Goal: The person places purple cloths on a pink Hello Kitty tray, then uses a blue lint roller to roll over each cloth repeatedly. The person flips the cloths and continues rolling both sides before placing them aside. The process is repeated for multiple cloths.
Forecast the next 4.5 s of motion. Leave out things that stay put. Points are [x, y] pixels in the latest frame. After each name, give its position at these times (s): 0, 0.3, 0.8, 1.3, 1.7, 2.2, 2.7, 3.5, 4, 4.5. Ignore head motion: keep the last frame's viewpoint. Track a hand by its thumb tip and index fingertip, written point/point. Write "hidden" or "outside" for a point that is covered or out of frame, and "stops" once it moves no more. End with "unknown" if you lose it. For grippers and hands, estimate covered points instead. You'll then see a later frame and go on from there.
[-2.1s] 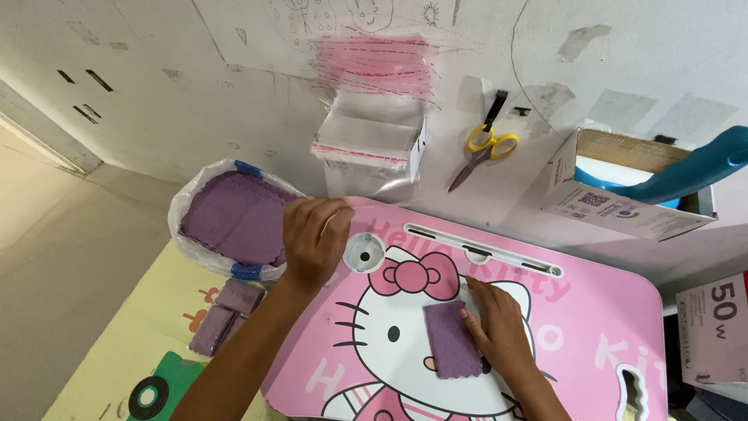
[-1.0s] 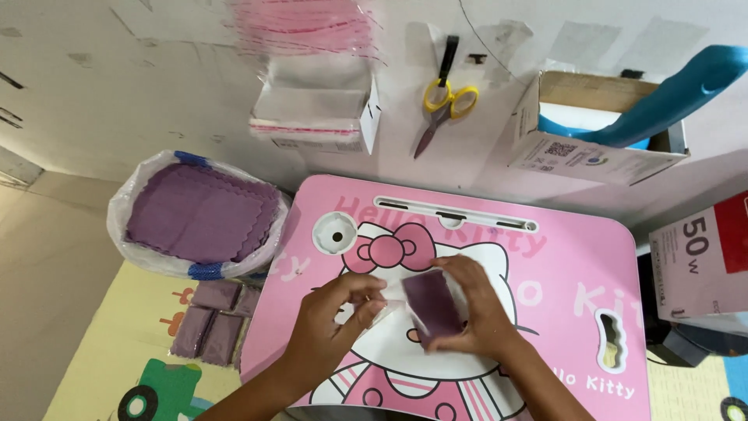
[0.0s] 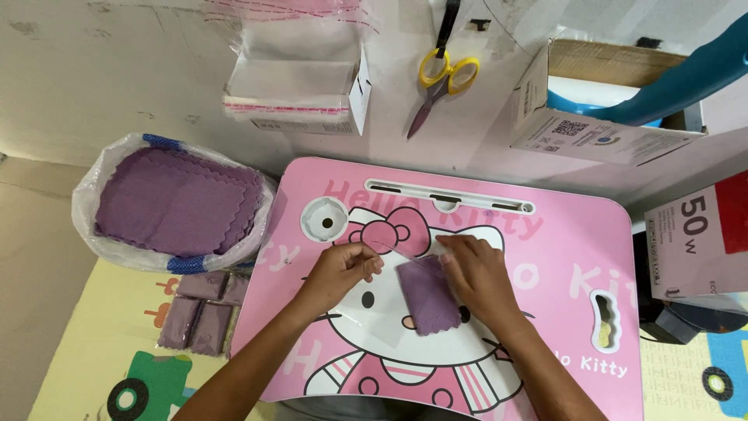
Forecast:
folded purple cloth: [428, 295] [426, 297] [435, 305] [481, 260] [463, 271] [453, 277] [442, 281] [439, 284] [432, 279] [425, 279]
small clear plastic bag: [372, 298] [374, 296] [388, 295] [394, 296] [405, 312] [418, 314] [413, 308] [409, 308] [410, 303] [411, 299]
left hand: [378, 261]/[382, 263] [377, 261]/[381, 264] [378, 264]/[380, 262] [386, 274]/[388, 270] [412, 289]/[413, 282] [428, 285]/[426, 278] [419, 270]/[421, 270] [422, 270]/[421, 268] [419, 265]/[421, 261] [421, 260]/[422, 256]
right hand: [444, 250]/[438, 241] [429, 281]/[428, 256] [447, 287]/[447, 267] [504, 249]/[518, 232] [479, 263]/[490, 251] [461, 265]/[465, 249] [450, 260]/[449, 246] [437, 264]/[436, 250] [440, 261]/[446, 237] [432, 258]/[426, 248]

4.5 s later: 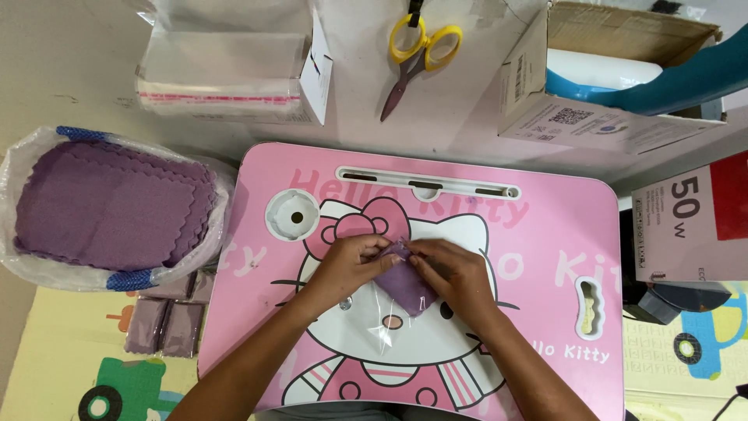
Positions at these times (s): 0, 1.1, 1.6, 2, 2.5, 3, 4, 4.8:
folded purple cloth: [406, 281] [402, 242] [401, 252] [399, 264] [397, 272] [402, 259] [407, 289] [399, 263]
small clear plastic bag: [390, 302] [395, 261] [397, 265] [394, 273] [395, 278] [398, 268] [405, 287] [401, 250]
left hand: [400, 258]/[401, 253] [382, 240]/[371, 190] [384, 249]/[388, 225] [387, 257]/[382, 244] [389, 262]/[389, 251] [389, 252]/[356, 184] [403, 269]/[402, 217] [387, 246]/[361, 194]
right hand: [412, 256]/[405, 247] [427, 252]/[431, 230] [424, 254]/[428, 236] [424, 253]/[424, 250] [415, 260]/[421, 253] [423, 254]/[428, 250] [414, 277]/[411, 266] [439, 247]/[433, 242]

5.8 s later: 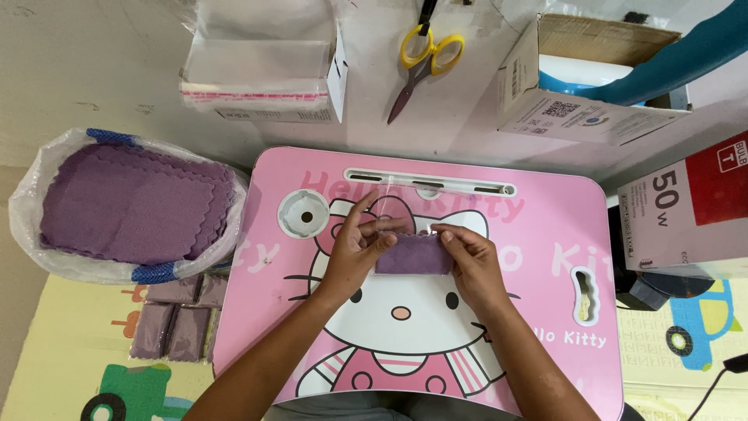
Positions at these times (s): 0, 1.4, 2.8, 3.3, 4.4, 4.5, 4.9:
folded purple cloth: [413, 255] [418, 247] [418, 243] [415, 236] [441, 240] [442, 245] [421, 276]
small clear plastic bag: [413, 242] [418, 244] [418, 241] [415, 235] [441, 240] [442, 245] [421, 276]
left hand: [398, 235]/[379, 191] [382, 221]/[392, 212] [392, 242]/[388, 223] [391, 240]/[381, 186] [451, 284]/[439, 248] [451, 286]/[439, 255] [394, 294]/[399, 261]
right hand: [445, 235]/[434, 225] [455, 228]/[448, 214] [472, 234]/[463, 225] [442, 244]/[439, 220] [470, 283]/[452, 245] [469, 295]/[451, 252] [475, 281]/[491, 229]

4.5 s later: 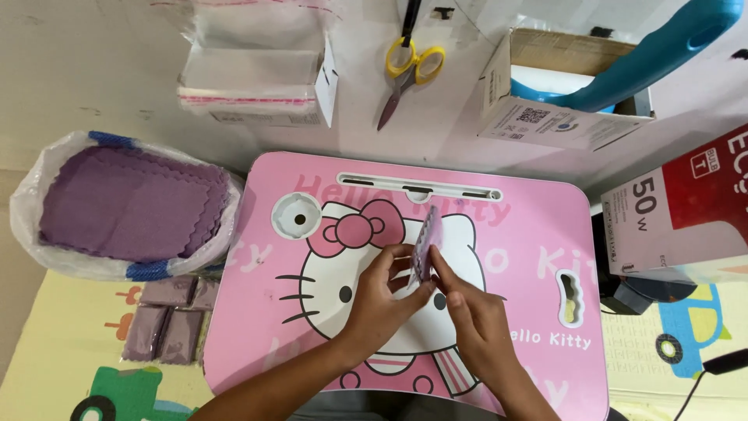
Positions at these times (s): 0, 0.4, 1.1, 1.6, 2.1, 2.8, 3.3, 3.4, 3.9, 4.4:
folded purple cloth: [425, 243] [406, 273] [255, 323] [123, 379] [170, 358] [132, 347] stops
small clear plastic bag: [425, 243] [406, 273] [255, 323] [123, 379] [170, 358] [132, 347] stops
gray scalloped cloth: hidden hidden hidden hidden hidden hidden hidden hidden [89, 162] [124, 192]
left hand: [434, 282]/[424, 253] [380, 290]/[387, 260] [239, 342]/[245, 322] [129, 401]/[130, 395] [180, 374]/[169, 399] [112, 367]/[80, 385] [196, 234]/[180, 226] [202, 238]/[176, 220] [55, 190]/[59, 169] outside/[10, 190]
right hand: [450, 290]/[435, 250] [457, 277]/[473, 228] [325, 297]/[316, 266] [336, 260]/[329, 242] [339, 261]/[333, 243] [332, 272]/[328, 249] [197, 220]/[183, 215] [200, 218]/[187, 213] [77, 141]/[68, 139] [155, 140]/[147, 130]

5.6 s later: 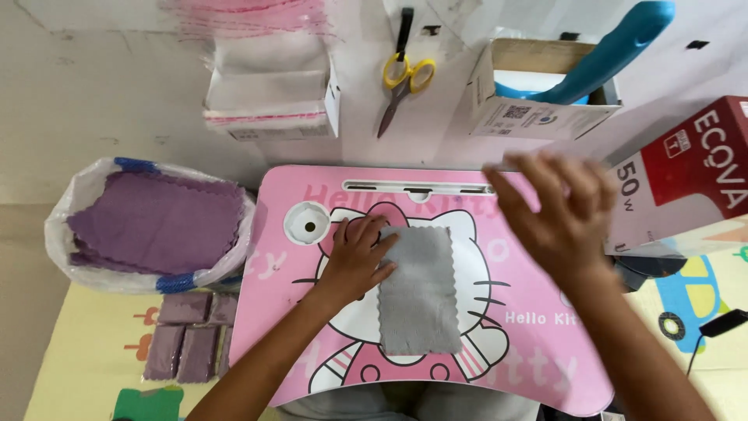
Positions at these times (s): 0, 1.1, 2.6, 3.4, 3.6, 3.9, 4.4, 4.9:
blue lint roller: [573, 82] [737, 143] [444, 349] [435, 253] [446, 322] [457, 371] [399, 269] [433, 343]
left hand: [393, 263]/[395, 236] [396, 258]/[397, 232] [389, 253]/[391, 226] [372, 240]/[385, 224] [387, 250]/[393, 226] [389, 252]/[394, 227] [354, 224]/[362, 207] [383, 249]/[384, 234]
right hand: [488, 168]/[490, 168] outside [449, 397]/[451, 371] [430, 285]/[433, 260] [449, 365]/[450, 335] [475, 408]/[467, 391] [411, 300]/[403, 276] [445, 383]/[441, 360]

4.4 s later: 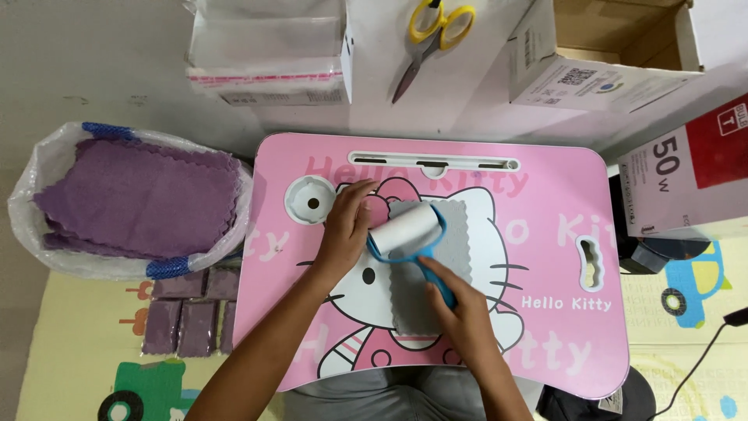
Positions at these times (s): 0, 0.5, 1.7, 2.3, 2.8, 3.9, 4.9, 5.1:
blue lint roller: [416, 253] [448, 327] [460, 333] [417, 231] [450, 335] [466, 320] [422, 281] [446, 340]
left hand: [366, 202]/[376, 183] [396, 228]/[398, 212] [395, 228]/[396, 211] [370, 205]/[379, 184] [401, 233]/[401, 210] [401, 239]/[397, 210] [368, 214]/[385, 202] [395, 231]/[400, 215]
right hand: [429, 286]/[420, 260] [461, 369]/[456, 343] [477, 377]/[466, 355] [429, 263]/[416, 237] [465, 380]/[456, 352] [479, 361]/[470, 335] [442, 315]/[430, 293] [462, 384]/[454, 359]

